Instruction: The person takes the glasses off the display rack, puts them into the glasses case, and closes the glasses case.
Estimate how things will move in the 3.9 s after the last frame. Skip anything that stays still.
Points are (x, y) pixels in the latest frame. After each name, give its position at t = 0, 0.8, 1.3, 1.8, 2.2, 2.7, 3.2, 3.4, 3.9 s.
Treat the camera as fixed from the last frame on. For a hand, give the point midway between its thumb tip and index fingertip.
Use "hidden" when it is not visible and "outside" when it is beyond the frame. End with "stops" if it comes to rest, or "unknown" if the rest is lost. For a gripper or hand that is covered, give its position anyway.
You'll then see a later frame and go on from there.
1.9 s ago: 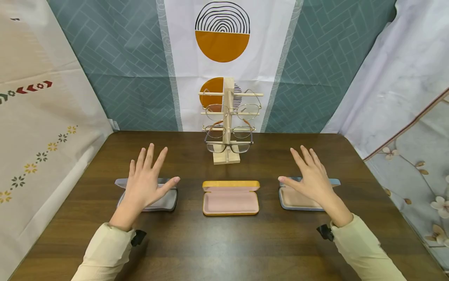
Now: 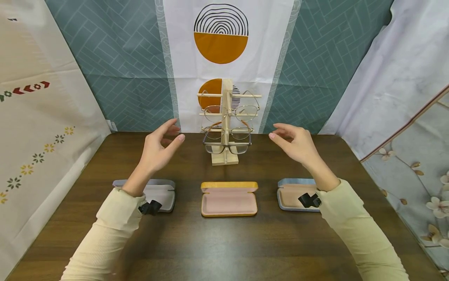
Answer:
left hand: (178, 127) (184, 114) (191, 105) (196, 102) stops
right hand: (271, 130) (268, 116) (263, 108) (259, 103) stops

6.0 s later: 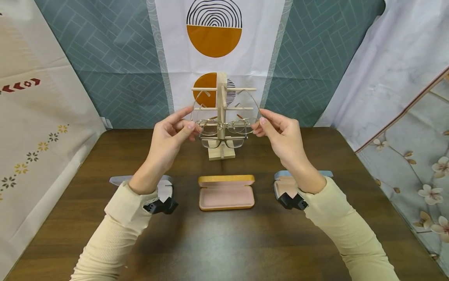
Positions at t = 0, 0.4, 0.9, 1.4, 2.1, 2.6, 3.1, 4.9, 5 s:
thin gold-rimmed glasses: (227, 123) (226, 129) (227, 135) (227, 140) (228, 149) (227, 158) (227, 164) (226, 171) (227, 170)
left hand: (192, 115) (191, 119) (191, 126) (192, 132) (193, 141) (192, 148) (193, 154) (196, 163) (196, 163)

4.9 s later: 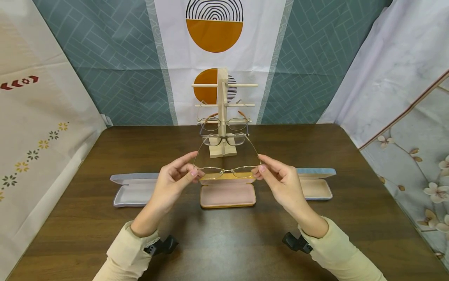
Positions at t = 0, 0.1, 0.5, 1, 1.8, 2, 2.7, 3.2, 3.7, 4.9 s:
left hand: (196, 162) (196, 162) (197, 163) (197, 164) (198, 167) (199, 167) (199, 167) (200, 168) stops

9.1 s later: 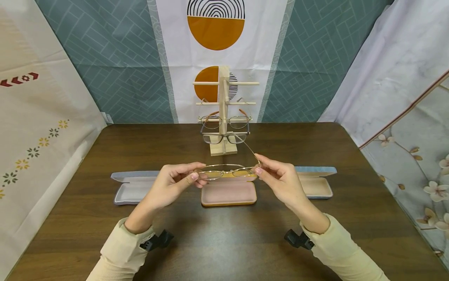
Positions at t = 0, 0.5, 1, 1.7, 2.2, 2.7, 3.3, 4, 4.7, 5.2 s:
thin gold-rimmed glasses: (227, 171) (227, 171) (226, 171) (225, 171) (226, 172) (226, 171) (224, 171) (214, 173) (196, 178) (183, 181)
right hand: (253, 163) (252, 163) (251, 164) (251, 166) (251, 168) (250, 170) (248, 171) (236, 172) (218, 177) (207, 179)

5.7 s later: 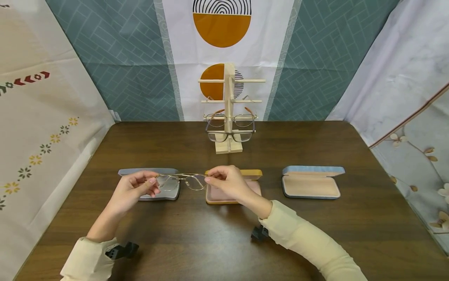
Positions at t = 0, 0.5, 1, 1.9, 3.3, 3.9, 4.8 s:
thin gold-rimmed glasses: (181, 180) (173, 180) (162, 182) (152, 184) (151, 187) stops
left hand: (155, 180) (147, 180) (134, 182) (123, 183) (128, 185) (124, 185) (104, 167)
right hand: (203, 178) (194, 178) (184, 181) (170, 181) (171, 185) (172, 185) (174, 169)

